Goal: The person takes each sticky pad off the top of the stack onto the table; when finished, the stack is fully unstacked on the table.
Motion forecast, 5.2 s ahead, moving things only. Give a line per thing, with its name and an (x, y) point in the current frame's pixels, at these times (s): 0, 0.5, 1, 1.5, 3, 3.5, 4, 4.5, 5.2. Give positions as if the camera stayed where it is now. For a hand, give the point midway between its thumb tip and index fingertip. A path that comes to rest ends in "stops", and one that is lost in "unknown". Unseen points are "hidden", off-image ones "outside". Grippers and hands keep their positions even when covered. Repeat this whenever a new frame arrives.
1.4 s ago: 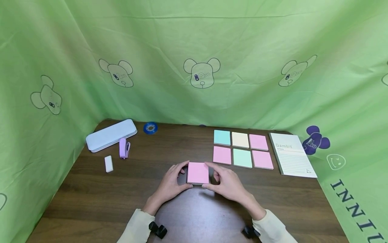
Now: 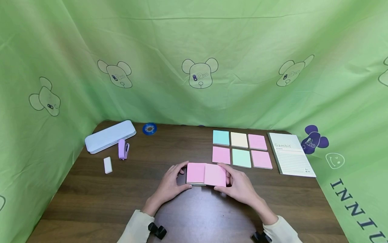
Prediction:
pink sticky pad: (196, 173) (196, 173) (196, 173) (196, 173) (199, 174) (218, 176) (235, 180) (245, 181) (244, 183)
right hand: (219, 178) (227, 181) (226, 181) (221, 178) (203, 175) (221, 178) (238, 183) (249, 183) (248, 183)

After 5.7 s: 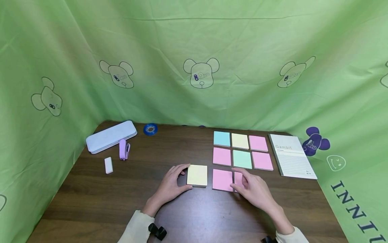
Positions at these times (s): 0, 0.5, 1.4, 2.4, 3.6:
yellow sticky pad: (197, 175) (197, 175) (197, 174) (202, 152) (201, 154)
right hand: (235, 179) (213, 179) (201, 179) (207, 154) (208, 156)

